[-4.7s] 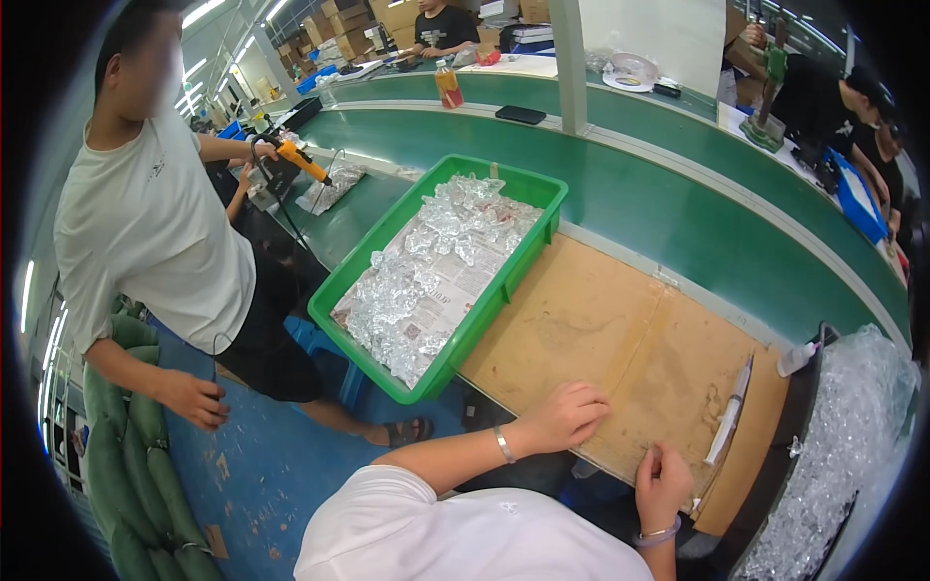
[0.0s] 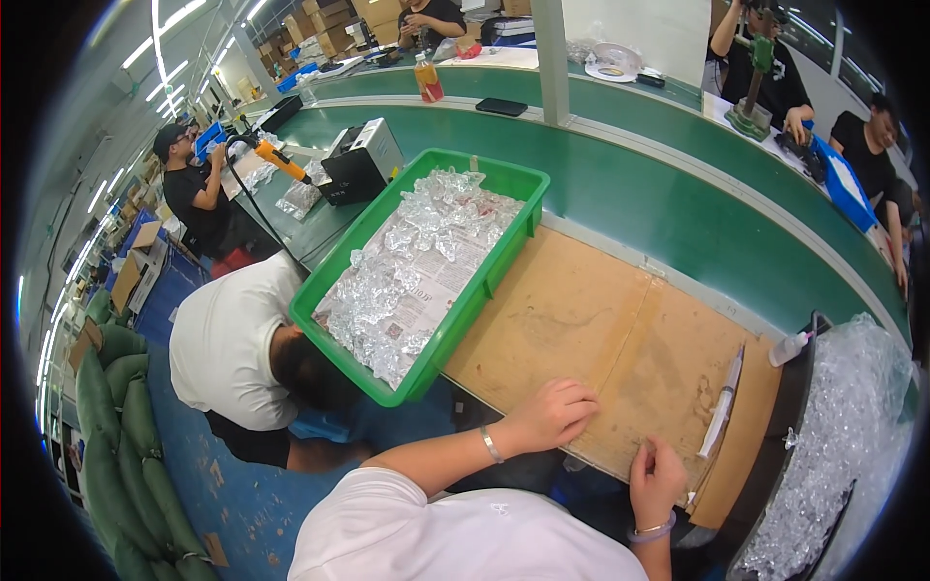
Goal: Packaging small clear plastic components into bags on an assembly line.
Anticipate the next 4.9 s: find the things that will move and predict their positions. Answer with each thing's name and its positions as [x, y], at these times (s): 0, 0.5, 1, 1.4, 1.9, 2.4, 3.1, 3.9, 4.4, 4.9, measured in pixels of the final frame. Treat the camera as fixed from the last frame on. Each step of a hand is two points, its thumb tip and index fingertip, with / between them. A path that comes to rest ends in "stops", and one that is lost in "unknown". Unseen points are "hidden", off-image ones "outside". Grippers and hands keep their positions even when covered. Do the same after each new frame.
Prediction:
right hand: [644, 450]/[651, 441] [645, 449]/[650, 441] [644, 450]/[650, 441] [644, 450]/[650, 441] [646, 451]/[651, 441] [648, 449]/[652, 439] [627, 450]/[632, 451] [616, 439]/[627, 426] stops

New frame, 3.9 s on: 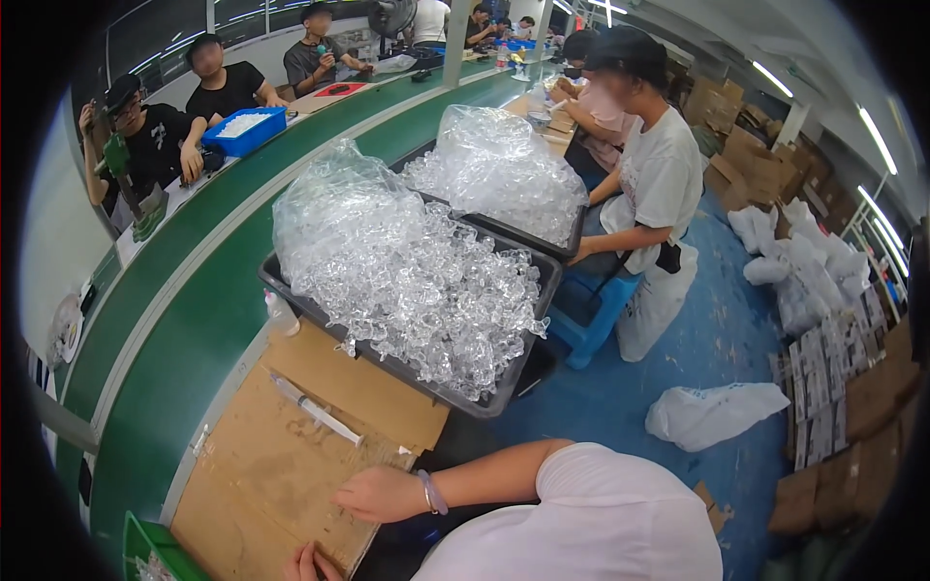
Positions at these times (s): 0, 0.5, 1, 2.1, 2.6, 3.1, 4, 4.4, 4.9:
left hand: [318, 554]/[311, 546] [316, 554]/[309, 546] [315, 554]/[305, 547] [285, 553]/[263, 544] [285, 557]/[266, 545] [303, 560]/[286, 548] [317, 539]/[307, 532] [320, 530]/[309, 525] [310, 553]/[299, 545]
right hand: [353, 511]/[341, 500] [351, 511]/[345, 500] [351, 515]/[346, 503] [326, 528]/[315, 517] [338, 533]/[322, 522] [345, 527]/[327, 514] [357, 489]/[348, 483] [359, 480]/[346, 473] [354, 510]/[348, 500]

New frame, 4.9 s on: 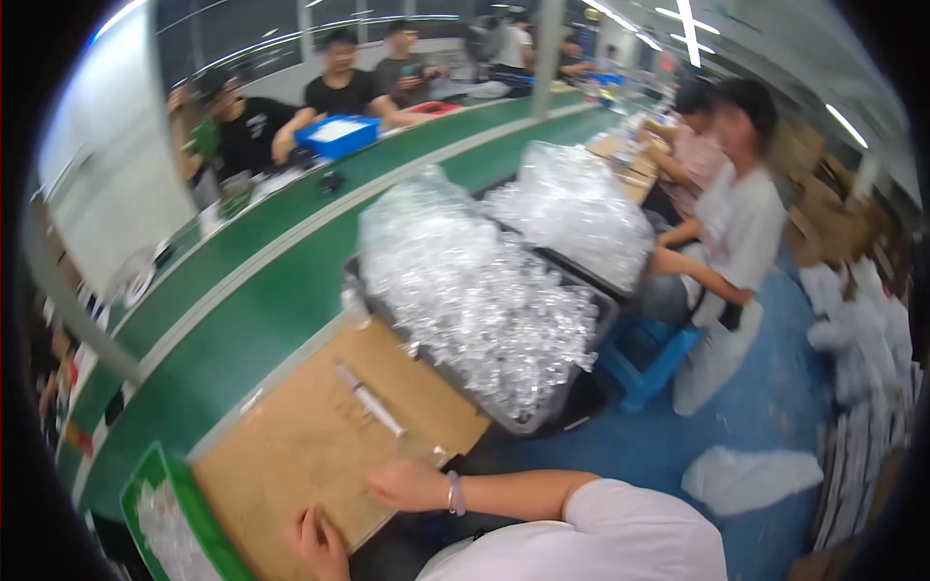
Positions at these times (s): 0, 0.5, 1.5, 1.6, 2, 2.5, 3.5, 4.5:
left hand: [322, 522]/[315, 512] [325, 522]/[316, 513] [328, 521]/[323, 511] [328, 522]/[323, 511] [333, 518]/[327, 511] [338, 508]/[331, 500] [309, 517]/[305, 507] [295, 507]/[282, 490]
right hand: [378, 495]/[376, 485] [402, 532]/[391, 524] [448, 523]/[435, 515] [449, 531]/[441, 527] [421, 365]/[379, 325] [475, 297]/[461, 289] [609, 314]/[610, 271] [601, 543]/[603, 522]

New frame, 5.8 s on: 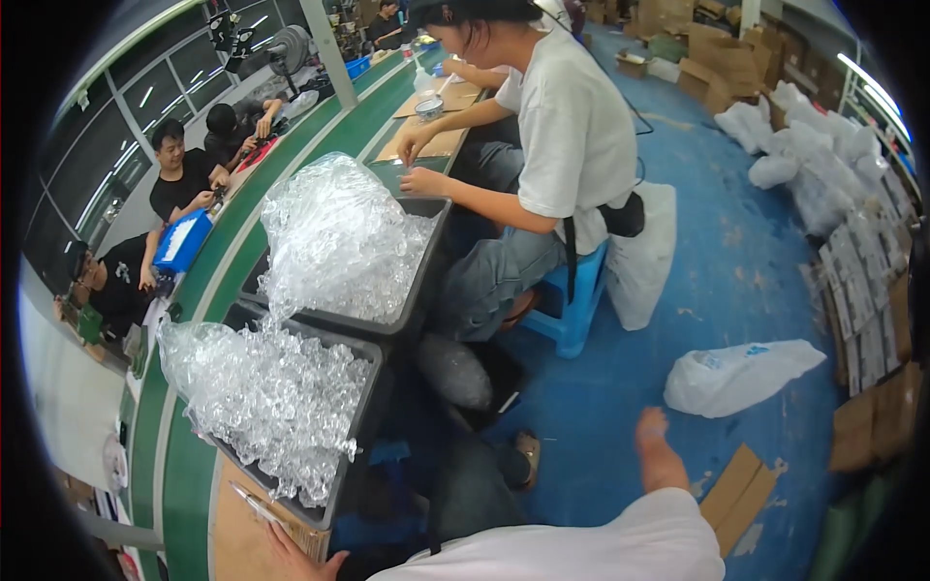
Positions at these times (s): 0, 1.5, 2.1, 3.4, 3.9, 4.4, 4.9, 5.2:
white plastic bag with blue print: [738, 376] [632, 441] [569, 420] [604, 418] [620, 427] [629, 416] [620, 417] [632, 406]
left hand: [334, 554]/[274, 525] [328, 559]/[286, 537] [328, 563]/[286, 536] [291, 557]/[252, 538] [271, 575]/[238, 564] outside [273, 579]/[235, 559] [273, 580]/[234, 561]
right hand: [641, 424]/[646, 412] [623, 418]/[618, 419] [551, 350]/[546, 340] [581, 412]/[581, 408] [564, 435]/[572, 427] [591, 432]/[593, 420] [578, 424]/[580, 411] [593, 421]/[596, 419]

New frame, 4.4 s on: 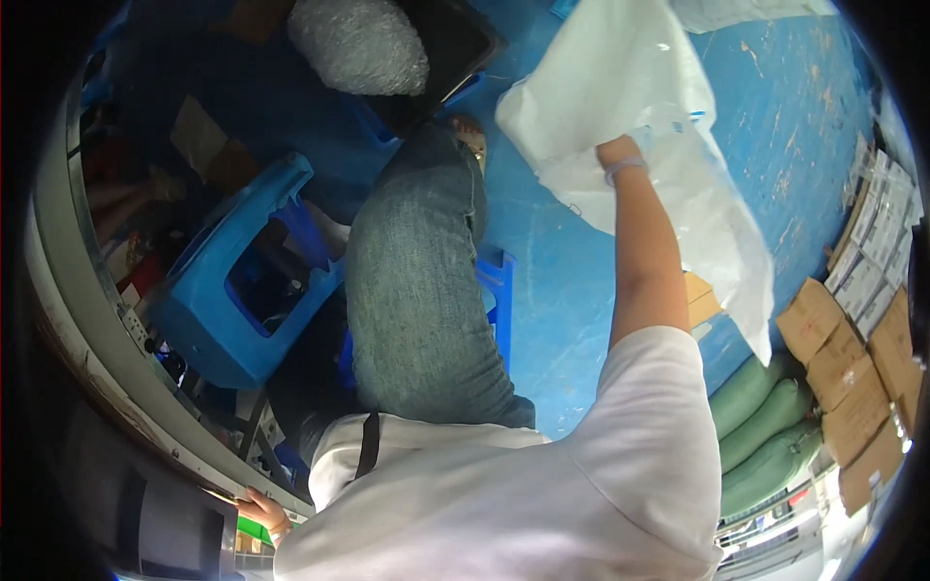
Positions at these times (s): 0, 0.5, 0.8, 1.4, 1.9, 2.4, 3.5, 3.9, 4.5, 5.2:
white plastic bag with blue print: [639, 131] [630, 131] [649, 123] [650, 137] [664, 149] [636, 124] [578, 129] [585, 117] [590, 111] [585, 193]
right hand: [590, 145]/[593, 125] [576, 132]/[581, 110] [601, 136]/[603, 131] [583, 106]/[586, 92] [598, 173]/[594, 153] [606, 192]/[606, 193] [565, 183]/[551, 204] [577, 165]/[574, 192] [580, 185]/[574, 199] [609, 273]/[618, 289]

